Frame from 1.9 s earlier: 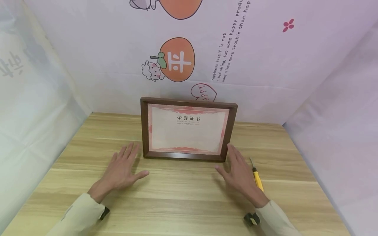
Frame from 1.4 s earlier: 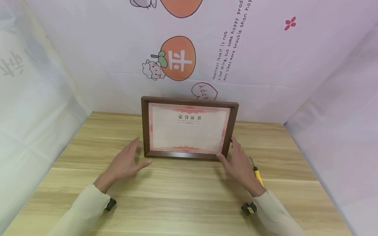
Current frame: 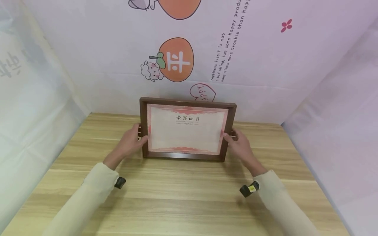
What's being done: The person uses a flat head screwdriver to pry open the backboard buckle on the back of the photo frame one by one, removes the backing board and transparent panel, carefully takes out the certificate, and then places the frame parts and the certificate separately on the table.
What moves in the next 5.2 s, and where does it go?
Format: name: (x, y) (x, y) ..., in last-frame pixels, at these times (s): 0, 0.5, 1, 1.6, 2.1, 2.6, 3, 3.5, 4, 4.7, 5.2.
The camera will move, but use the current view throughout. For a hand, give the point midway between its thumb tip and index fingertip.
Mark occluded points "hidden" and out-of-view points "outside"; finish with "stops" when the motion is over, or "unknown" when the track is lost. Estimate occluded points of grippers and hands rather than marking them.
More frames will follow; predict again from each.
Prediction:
brown wooden photo frame: (187, 130) (187, 129) (187, 130) (186, 130) (186, 133) (187, 138) (187, 140) (187, 142) (186, 147) (181, 160) (182, 168)
left hand: (149, 130) (148, 128) (148, 129) (146, 130) (145, 135) (143, 140) (139, 139) (138, 138) (136, 140) (136, 149) (141, 158)
right hand: (231, 130) (233, 127) (232, 127) (233, 129) (234, 134) (236, 140) (236, 144) (239, 147) (240, 147) (232, 156) (231, 162)

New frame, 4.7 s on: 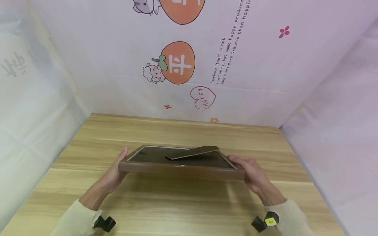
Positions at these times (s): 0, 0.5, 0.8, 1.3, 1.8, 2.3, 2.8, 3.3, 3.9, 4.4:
brown wooden photo frame: (181, 161) (182, 168) (182, 172) (181, 175) stops
yellow-handled flat head screwdriver: (254, 178) (254, 178) (254, 178) (254, 178) (254, 178) (254, 178) (253, 175) (252, 173) (247, 173) (228, 163)
left hand: (137, 149) (141, 158) (143, 162) (143, 167) (143, 171) stops
right hand: (232, 157) (230, 163) (229, 168) (227, 170) (227, 171) (226, 171) (237, 166) (256, 171) (252, 175) (235, 166)

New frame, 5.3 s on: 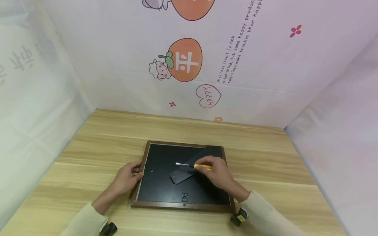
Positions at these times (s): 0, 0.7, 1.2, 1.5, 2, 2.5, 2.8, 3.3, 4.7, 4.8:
yellow-handled flat head screwdriver: (194, 166) (175, 164) (170, 162) (167, 162) (163, 163) (162, 163) (161, 162) (162, 161) stops
right hand: (200, 167) (180, 165) (176, 163) (173, 163) (169, 163) (169, 163) (167, 162) (166, 160) (158, 158) (162, 159)

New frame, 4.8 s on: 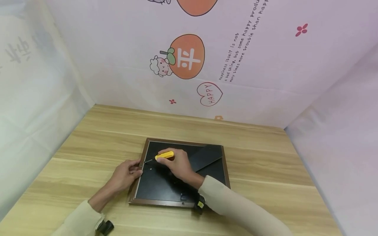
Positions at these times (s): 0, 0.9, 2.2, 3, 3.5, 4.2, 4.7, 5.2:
yellow-handled flat head screwdriver: (159, 157) (152, 155) (152, 149) (166, 157) (175, 164) (198, 166) (207, 172) (209, 171)
left hand: (144, 167) (144, 167) (144, 166) (144, 166) (147, 155) (148, 146) (160, 138) (179, 141)
right hand: (161, 157) (151, 155) (150, 152) (171, 157) (182, 165) (205, 169) (214, 174) (216, 174)

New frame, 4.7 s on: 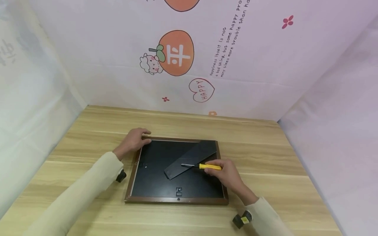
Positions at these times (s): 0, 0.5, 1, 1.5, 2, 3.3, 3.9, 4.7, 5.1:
brown wooden photo frame: (178, 170) (178, 170) (177, 171) (177, 170) (177, 171) (176, 177) (177, 177) (180, 177) (180, 176)
yellow-handled flat head screwdriver: (201, 167) (203, 166) (202, 165) (202, 165) (202, 164) (199, 161) (198, 160) stops
left hand: (154, 136) (173, 138) (184, 140) (183, 141) (183, 141) (170, 147) (166, 149) (164, 153) (161, 156)
right hand: (208, 169) (210, 168) (209, 168) (210, 167) (209, 166) (207, 163) (206, 162) (206, 160) (205, 159)

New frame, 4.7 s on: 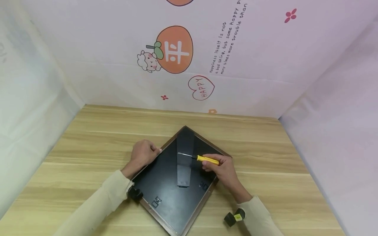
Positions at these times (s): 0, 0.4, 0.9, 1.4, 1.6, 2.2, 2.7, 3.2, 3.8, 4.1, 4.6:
yellow-handled flat head screwdriver: (198, 158) (197, 157) (196, 156) (194, 155) (194, 156) (194, 153) (197, 153) (201, 152) stops
left hand: (163, 152) (160, 156) (156, 159) (154, 163) (154, 165) (152, 170) (155, 153) (184, 151) (186, 158) unknown
right hand: (207, 159) (205, 159) (203, 158) (202, 157) (202, 157) (203, 155) (205, 155) (210, 154) stops

